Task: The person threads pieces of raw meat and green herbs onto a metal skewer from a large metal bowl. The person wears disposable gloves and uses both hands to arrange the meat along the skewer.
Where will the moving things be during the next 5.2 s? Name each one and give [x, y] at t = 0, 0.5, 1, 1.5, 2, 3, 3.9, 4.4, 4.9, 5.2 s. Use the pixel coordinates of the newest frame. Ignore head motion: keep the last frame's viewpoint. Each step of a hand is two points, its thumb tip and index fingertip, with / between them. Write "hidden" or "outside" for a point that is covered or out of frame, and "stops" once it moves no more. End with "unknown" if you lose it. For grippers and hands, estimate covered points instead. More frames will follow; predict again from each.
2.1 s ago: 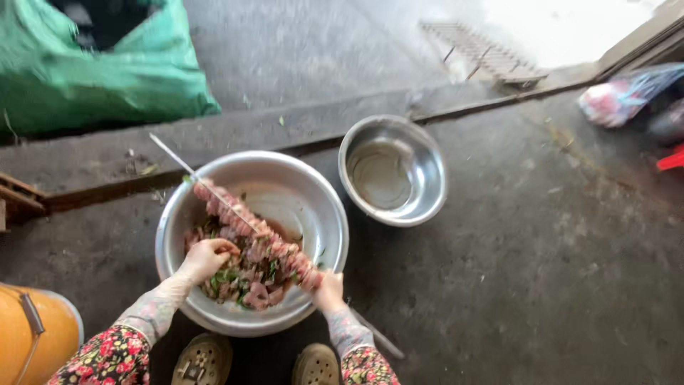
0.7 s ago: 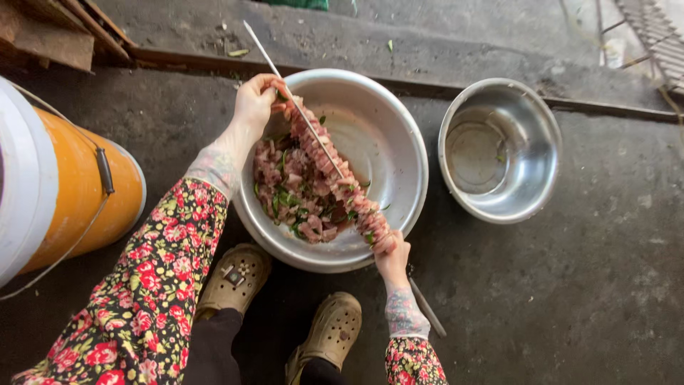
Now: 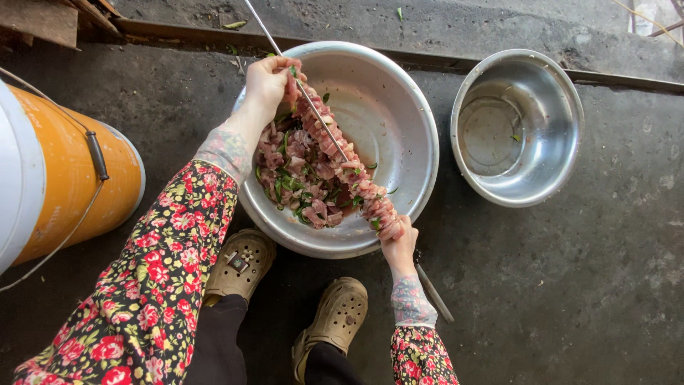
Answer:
left hand: [289, 68]/[298, 67] [297, 91]/[307, 87] [293, 79]/[298, 72] [296, 76]/[304, 68] [340, 184]/[357, 143] [308, 220]/[306, 205] [284, 100]/[287, 91] unknown

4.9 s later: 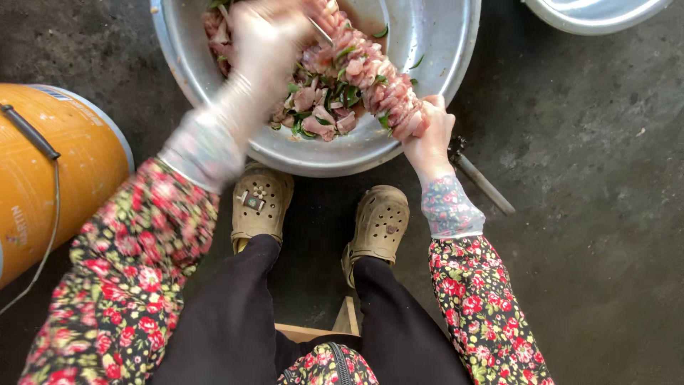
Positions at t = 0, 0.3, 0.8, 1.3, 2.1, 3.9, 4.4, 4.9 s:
metal skewer loaded with meat: [344, 53] [341, 51] [333, 50] [334, 47] [335, 46] [334, 39] [339, 35] [338, 43]
white fatty meat piece: hidden hidden [267, 39] outside hidden hidden hidden hidden
left hand: [298, 15]/outside [304, 103]/[317, 99] [260, 37]/[267, 33] outside [231, 46]/[250, 21] unknown

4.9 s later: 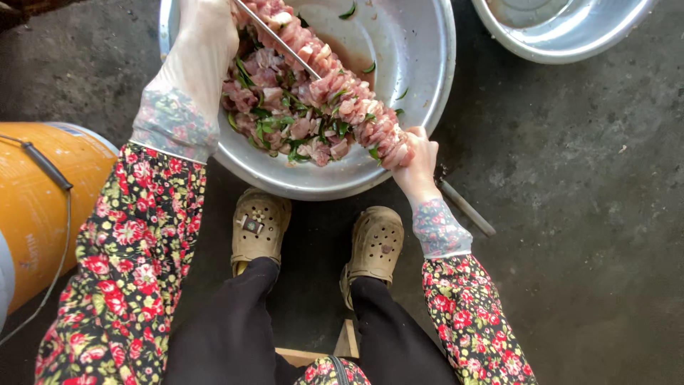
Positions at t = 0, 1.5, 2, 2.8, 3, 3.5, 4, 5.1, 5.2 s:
pink raw meat strip: hidden hidden hidden hidden [240, 19] [243, 31] outside outside outside
left hand: outside [241, 81]/[239, 78] [227, 36]/[229, 32] outside outside [247, 40]/[246, 17] outside outside outside

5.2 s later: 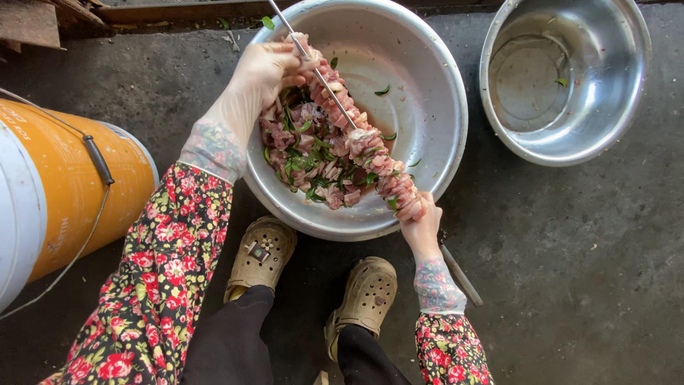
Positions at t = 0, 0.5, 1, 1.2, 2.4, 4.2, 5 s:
left hand: [298, 57]/[300, 44] [292, 37]/[297, 30] [323, 75]/[327, 76] [349, 129]/[369, 121] [295, 74]/[291, 67] [333, 104]/[342, 90] [326, 174]/[330, 175]

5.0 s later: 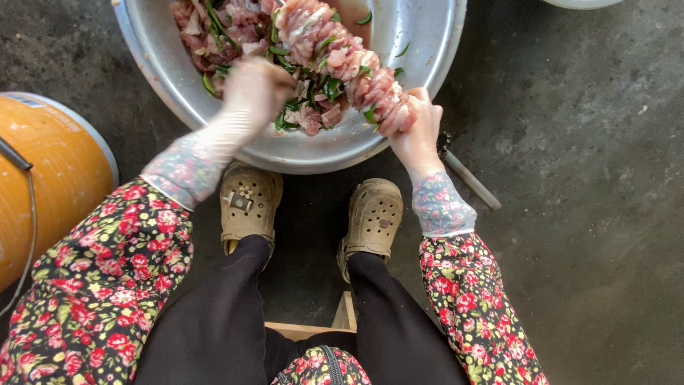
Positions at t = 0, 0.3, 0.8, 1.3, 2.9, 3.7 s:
left hand: [287, 86]/[293, 86] [326, 113]/[327, 113] [329, 115]/[326, 115] [319, 122]/[314, 117] outside [290, 107]/[288, 101]

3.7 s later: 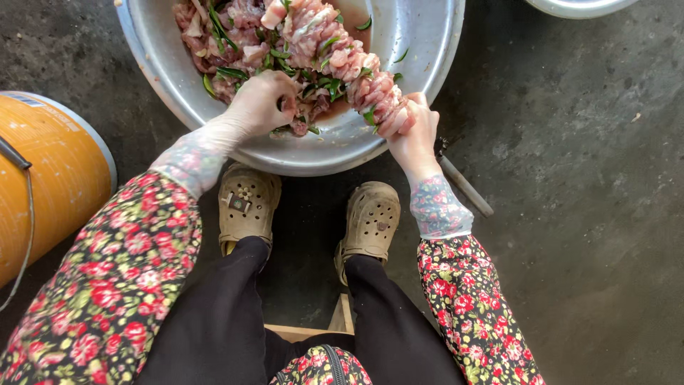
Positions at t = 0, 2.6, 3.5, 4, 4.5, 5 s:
pink raw meat piece: hidden hidden [279, 82] outside outside hidden

